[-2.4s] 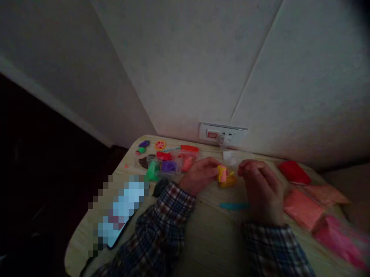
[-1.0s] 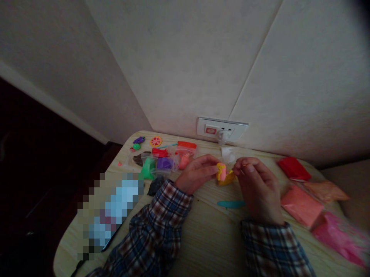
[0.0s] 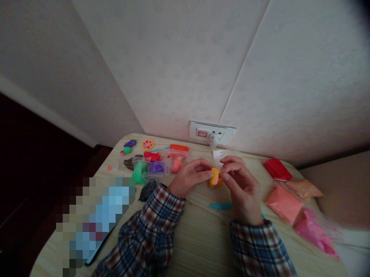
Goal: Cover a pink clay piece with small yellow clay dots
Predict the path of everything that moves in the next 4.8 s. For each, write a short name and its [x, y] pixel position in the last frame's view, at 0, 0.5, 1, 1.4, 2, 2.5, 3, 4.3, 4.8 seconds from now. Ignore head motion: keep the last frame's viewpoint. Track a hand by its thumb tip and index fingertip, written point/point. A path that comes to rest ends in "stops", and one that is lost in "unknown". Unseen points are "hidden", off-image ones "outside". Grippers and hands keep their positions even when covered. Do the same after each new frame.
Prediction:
left hand: [218, 173]/[213, 173] [216, 170]/[211, 170] [217, 171]/[212, 171] [217, 172]/[212, 172] [216, 171]/[211, 171] [216, 172]/[212, 170] [224, 179]/[218, 177] [221, 176]/[218, 176] [222, 176]/[217, 175]
right hand: [218, 171]/[220, 175] [229, 167]/[230, 175] [228, 164]/[232, 169] [226, 164]/[227, 164] [228, 164]/[225, 163] [222, 172]/[220, 177] [218, 174]/[217, 178] [218, 173]/[216, 168] [219, 174]/[216, 169]

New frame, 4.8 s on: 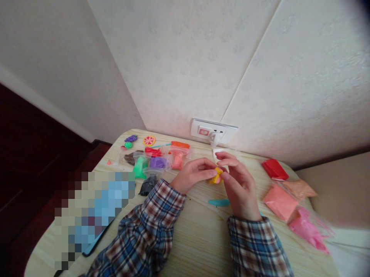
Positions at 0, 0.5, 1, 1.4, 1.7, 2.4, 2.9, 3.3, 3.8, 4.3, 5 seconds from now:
pink clay piece with yellow trim: [218, 175] [210, 168] [210, 167] [210, 168] [210, 167] [206, 164] [205, 165] [207, 165] [212, 169] [214, 172] [218, 177]
left hand: [222, 173]/[217, 172] [208, 163]/[208, 166] [209, 163]/[208, 166] [209, 163]/[209, 165] [209, 162]/[208, 164] [206, 158]/[204, 163] [206, 158]/[202, 162] [209, 161]/[205, 163] [213, 163]/[209, 167] [215, 166]/[211, 170] [219, 170]/[219, 175]
right hand: [220, 170]/[216, 166] [219, 167]/[217, 169] [220, 164]/[219, 169] [220, 164]/[220, 166] [235, 159]/[229, 166] [251, 159]/[244, 167] [237, 160]/[235, 161] [236, 160]/[233, 158] [235, 163]/[234, 162] [232, 167]/[230, 172] [219, 170]/[218, 171]

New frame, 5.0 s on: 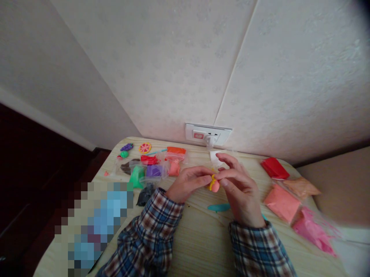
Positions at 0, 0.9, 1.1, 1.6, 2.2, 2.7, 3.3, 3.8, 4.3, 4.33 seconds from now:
pink clay piece with yellow trim: [214, 184] [213, 182] [213, 181] [214, 183] [214, 184] [209, 178] [206, 171] [205, 168] stops
small yellow clay strip: hidden hidden hidden hidden hidden hidden [217, 174] [224, 172] stops
left hand: [215, 177]/[216, 180] [214, 177]/[216, 179] [214, 177]/[215, 178] [217, 179]/[215, 180] [217, 179]/[214, 178] [206, 172]/[207, 172] [203, 167]/[204, 166] [202, 167]/[206, 162] [208, 174]/[209, 162] [209, 174]/[209, 162]
right hand: [216, 176]/[214, 177] [216, 176]/[217, 178] [220, 175]/[216, 178] [223, 172]/[218, 173] [219, 172]/[216, 173] [215, 171]/[212, 174] [219, 170]/[218, 173] [228, 168]/[227, 170] stops

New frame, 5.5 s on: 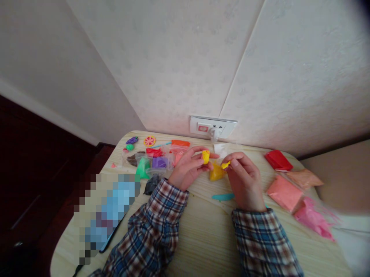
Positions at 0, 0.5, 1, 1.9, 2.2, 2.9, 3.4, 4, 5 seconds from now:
pink clay piece with yellow trim: [206, 157] [202, 153] [212, 156] [213, 159] [213, 160] hidden hidden hidden outside
small yellow clay strip: [225, 165] [214, 164] [222, 160] [218, 165] [224, 200] hidden hidden hidden outside
left hand: [210, 161]/[207, 154] [210, 160]/[204, 150] [216, 162]/[212, 152] [215, 163]/[212, 156] [215, 164]/[215, 157] unknown
right hand: [230, 159]/[226, 162] [220, 159]/[218, 163] [226, 155]/[225, 159] [218, 160]/[215, 163] [215, 160]/[213, 150] unknown

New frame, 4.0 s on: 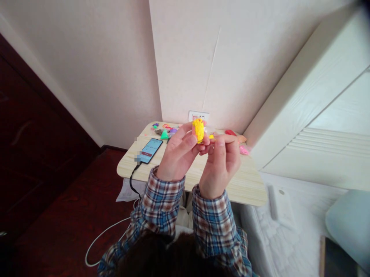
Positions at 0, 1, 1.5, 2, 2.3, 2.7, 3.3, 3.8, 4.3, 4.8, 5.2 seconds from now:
pink clay piece with yellow trim: [198, 130] [189, 139] [194, 140] [195, 141] [195, 141] [195, 140] [196, 139] [198, 142] [199, 143] [194, 138] [195, 140]
small yellow clay strip: [211, 137] [185, 141] [188, 142] [188, 142] [189, 143] [187, 142] [188, 141] [190, 142] [190, 143] [199, 135] [201, 139]
left hand: [200, 130]/[203, 123] [194, 142]/[190, 135] [200, 147]/[197, 134] [201, 146]/[199, 136] [201, 146]/[200, 137] [198, 146]/[199, 135] [197, 144]/[201, 135] [199, 146]/[202, 135] [200, 147]/[203, 136] [196, 135]/[196, 137] [196, 138]/[197, 138]
right hand: [217, 133]/[212, 143] [208, 133]/[203, 141] [199, 135]/[196, 135] [198, 136]/[196, 137] [199, 138]/[196, 135] [198, 137]/[195, 135] [200, 136]/[201, 132] [205, 135]/[203, 133] [205, 135]/[201, 134] [210, 135]/[206, 143] [201, 137]/[200, 140]

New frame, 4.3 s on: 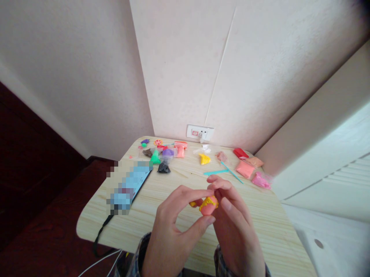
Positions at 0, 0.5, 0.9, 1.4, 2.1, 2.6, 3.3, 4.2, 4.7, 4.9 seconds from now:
pink clay piece with yellow trim: [209, 205] [200, 198] [202, 199] [203, 200] [205, 199] [211, 206] [215, 213] [204, 214] [200, 239] [196, 240]
small yellow clay strip: [193, 204] [209, 194] [212, 197] [216, 200] [215, 194] [218, 194] [223, 196] [219, 214] [215, 235] [211, 235]
left hand: [211, 212]/[217, 196] [205, 203]/[203, 187] [204, 199]/[204, 189] [206, 206]/[206, 190] [210, 203]/[207, 188] [216, 219]/[215, 193] [225, 231]/[223, 200] [210, 228]/[208, 204] [203, 256]/[207, 225] [202, 261]/[205, 222]
right hand: [221, 196]/[212, 189] [226, 186]/[219, 195] [212, 193]/[210, 197] [212, 197]/[212, 202] [219, 192]/[219, 199] [212, 193]/[217, 193] [217, 198]/[213, 203] [213, 203]/[202, 214] [229, 210]/[199, 224] [229, 204]/[207, 214]

